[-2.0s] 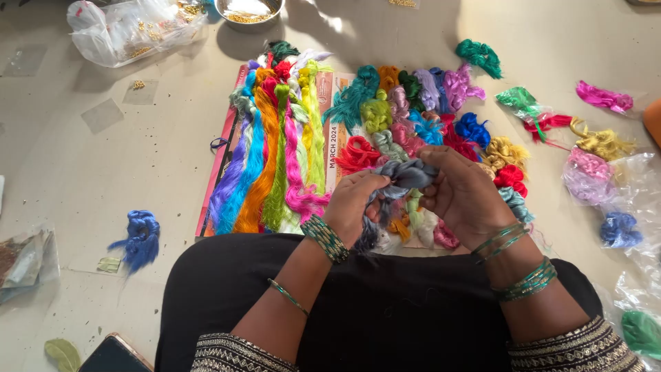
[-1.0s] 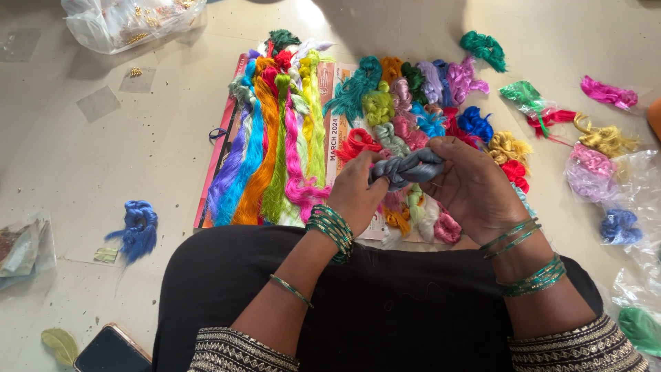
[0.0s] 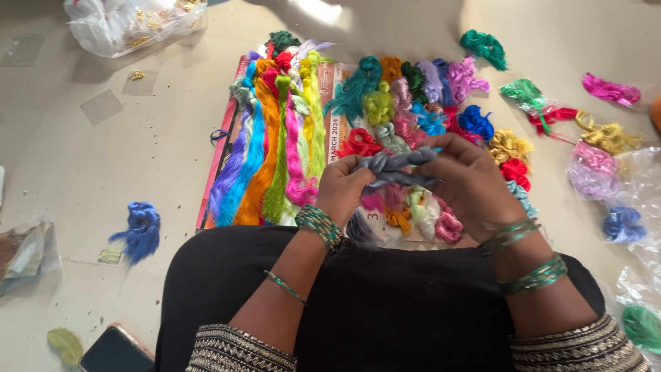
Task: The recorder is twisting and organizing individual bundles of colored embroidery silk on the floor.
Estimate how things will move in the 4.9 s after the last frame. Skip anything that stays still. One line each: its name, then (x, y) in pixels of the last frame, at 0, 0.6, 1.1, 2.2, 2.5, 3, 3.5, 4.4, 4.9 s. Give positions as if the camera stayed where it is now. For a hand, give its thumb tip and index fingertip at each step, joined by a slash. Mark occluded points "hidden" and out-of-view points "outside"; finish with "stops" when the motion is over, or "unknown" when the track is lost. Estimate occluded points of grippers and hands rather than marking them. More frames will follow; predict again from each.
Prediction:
grey-blue silk thread bundle: (393, 167) (398, 168) (400, 174) (411, 165) (417, 159) (407, 156) (394, 156) (433, 166) (431, 152)
left hand: (371, 173)/(373, 173) (365, 171)/(372, 175) (376, 160)/(381, 173) (358, 153)/(360, 167) (359, 170)/(365, 181) (333, 167)/(336, 161) (305, 140)/(315, 131) (340, 183)/(345, 155) (366, 175)/(374, 170)
right hand: (427, 163)/(423, 145) (411, 183)/(406, 164) (410, 182)/(407, 175) (453, 165)/(448, 155) (453, 160)/(451, 142) (452, 158)/(441, 149) (436, 173)/(426, 161) (443, 150)/(434, 144) (476, 131)/(459, 137)

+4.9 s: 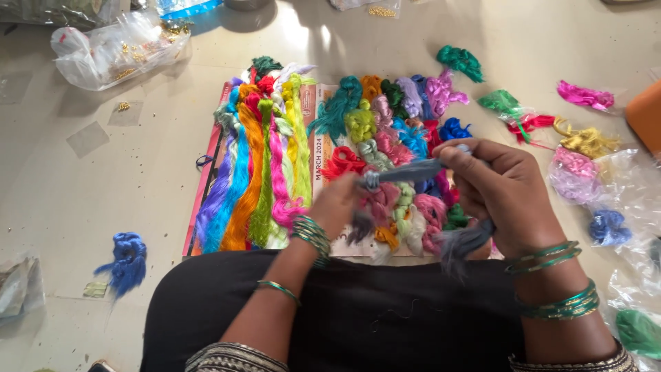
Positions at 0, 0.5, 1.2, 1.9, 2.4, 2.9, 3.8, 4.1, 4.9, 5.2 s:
grey-blue silk thread bundle: (415, 170) (371, 196) (388, 202) (426, 198) (357, 212) (380, 198) (333, 211) (337, 204) (339, 206) (338, 190)
left hand: (355, 194)/(363, 188) (348, 176)/(354, 158) (333, 179)/(324, 169) (399, 217)/(393, 226) (359, 205)/(348, 207) (363, 202)/(352, 211) (346, 203)/(330, 205) (342, 187)/(324, 191) (344, 185)/(328, 175) (348, 187)/(333, 175)
right hand: (453, 151)/(439, 156) (394, 237)/(390, 213) (407, 169)/(388, 180) (484, 156)/(477, 147) (481, 154)/(474, 146) (397, 202)/(386, 196) (432, 188)/(427, 180) (407, 203)/(402, 195) (389, 215)/(383, 193) (365, 237)/(358, 165)

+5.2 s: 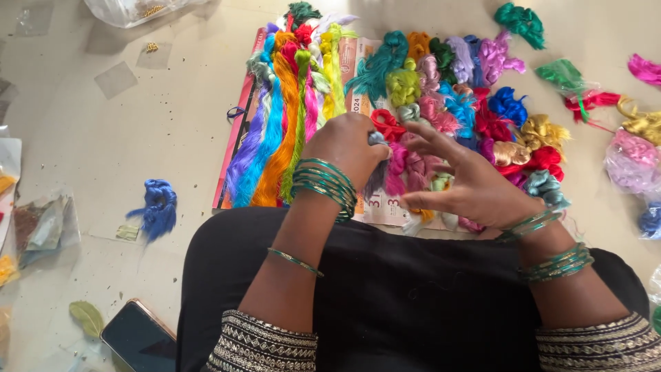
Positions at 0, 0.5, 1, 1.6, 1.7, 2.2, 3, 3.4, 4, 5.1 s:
grey-blue silk thread bundle: (376, 153) (411, 184) (401, 162) (391, 170) (397, 174) (391, 169) (452, 141) (466, 115) (419, 115) (368, 149)
left hand: (389, 150)/(371, 137) (408, 178)/(414, 166) (386, 147)/(394, 121) (386, 160)/(398, 144) (396, 152)/(399, 127) (398, 154)/(402, 144) (412, 173)/(395, 170) (379, 161)/(382, 168) (317, 105)/(322, 131) (292, 96)/(299, 107)
right hand: (406, 206)/(403, 127) (404, 197)/(389, 173) (428, 197)/(421, 189) (391, 179)/(370, 171) (395, 182)/(380, 176) (425, 202)/(407, 137) (493, 148)/(476, 117) (558, 104)/(555, 72) (508, 124)/(498, 123) (440, 182)/(429, 181)

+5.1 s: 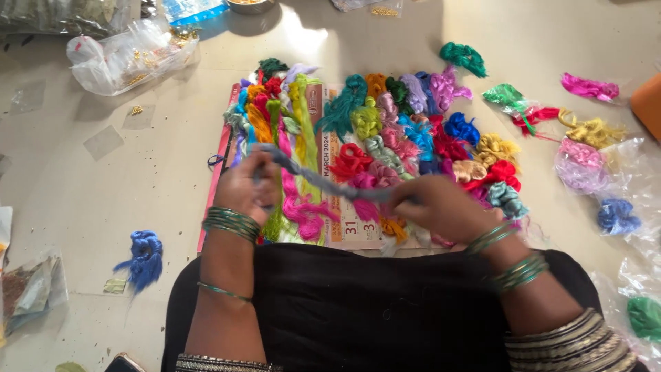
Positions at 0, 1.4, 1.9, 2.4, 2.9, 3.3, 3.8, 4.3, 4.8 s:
grey-blue silk thread bundle: (330, 187) (365, 208) (369, 198) (380, 193) (376, 189) (360, 179) (362, 177) (364, 186) (366, 172)
left hand: (257, 149)/(264, 159) (360, 189)/(351, 209) (357, 181)/(367, 185) (361, 171)/(367, 184) (359, 173)/(365, 185) (348, 165)/(350, 178) (359, 169)/(364, 180) (345, 170)/(356, 175) (326, 184)/(332, 188)
right hand: (398, 209)/(389, 209) (372, 220)/(358, 204) (385, 184)/(377, 200) (392, 179)/(384, 190) (397, 175)/(387, 172) (401, 163)/(396, 145) (387, 181)/(374, 155) (418, 161)/(396, 156) (444, 151)/(428, 148)

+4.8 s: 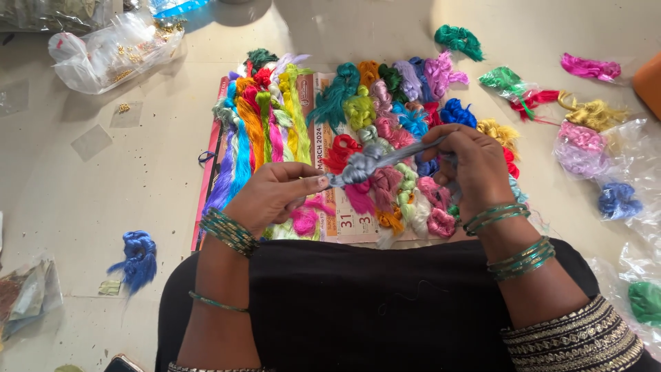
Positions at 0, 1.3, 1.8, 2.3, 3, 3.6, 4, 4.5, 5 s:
grey-blue silk thread bundle: (364, 165) (356, 211) (371, 206) (364, 200) (367, 196) (347, 199) (360, 201) (358, 200) (361, 206)
left hand: (322, 178)/(328, 182) (361, 211)/(373, 181) (375, 199)/(372, 177) (366, 188)/(354, 172) (368, 179)/(368, 183) (350, 176)/(350, 182) (354, 175)/(359, 183) (353, 185)/(352, 191) (360, 187)/(366, 187)
right hand: (445, 142)/(428, 139) (373, 183)/(366, 178) (387, 175)/(380, 169) (374, 192)/(366, 181) (382, 182)/(375, 171) (375, 181)/(370, 166) (379, 187)/(381, 186) (384, 178)/(384, 171) (355, 217)/(355, 178)

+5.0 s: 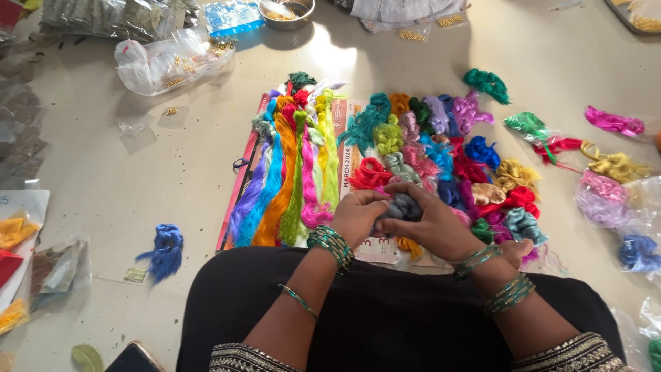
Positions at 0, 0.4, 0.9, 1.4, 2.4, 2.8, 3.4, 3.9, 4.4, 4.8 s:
grey-blue silk thread bundle: (401, 209) (398, 207) (492, 156) (543, 138) (480, 157) (480, 157) (480, 157) (480, 157) (480, 157) hidden
pale sage-green silk skein: (262, 127) (262, 127) (262, 127) (262, 127) (262, 127) (259, 130) (283, 135) (288, 136) (230, 128) (257, 68)
left hand: (386, 201)/(391, 202) (386, 200)/(394, 196) (291, 165)/(302, 160) (246, 163)/(255, 159) (194, 163)/(201, 153) (200, 159)/(209, 150) (210, 160)/(219, 153) (205, 165)/(215, 157) (256, 188)/(234, 155) (275, 180)/(273, 169)
right hand: (383, 226)/(385, 191) (395, 219)/(391, 194) (505, 163)/(501, 142) (549, 155)/(552, 136) (302, 217)/(298, 204) (266, 155)/(257, 144) (284, 139)/(285, 129) (277, 156)/(279, 143) (218, 158)/(234, 146) (213, 122)/(212, 110)

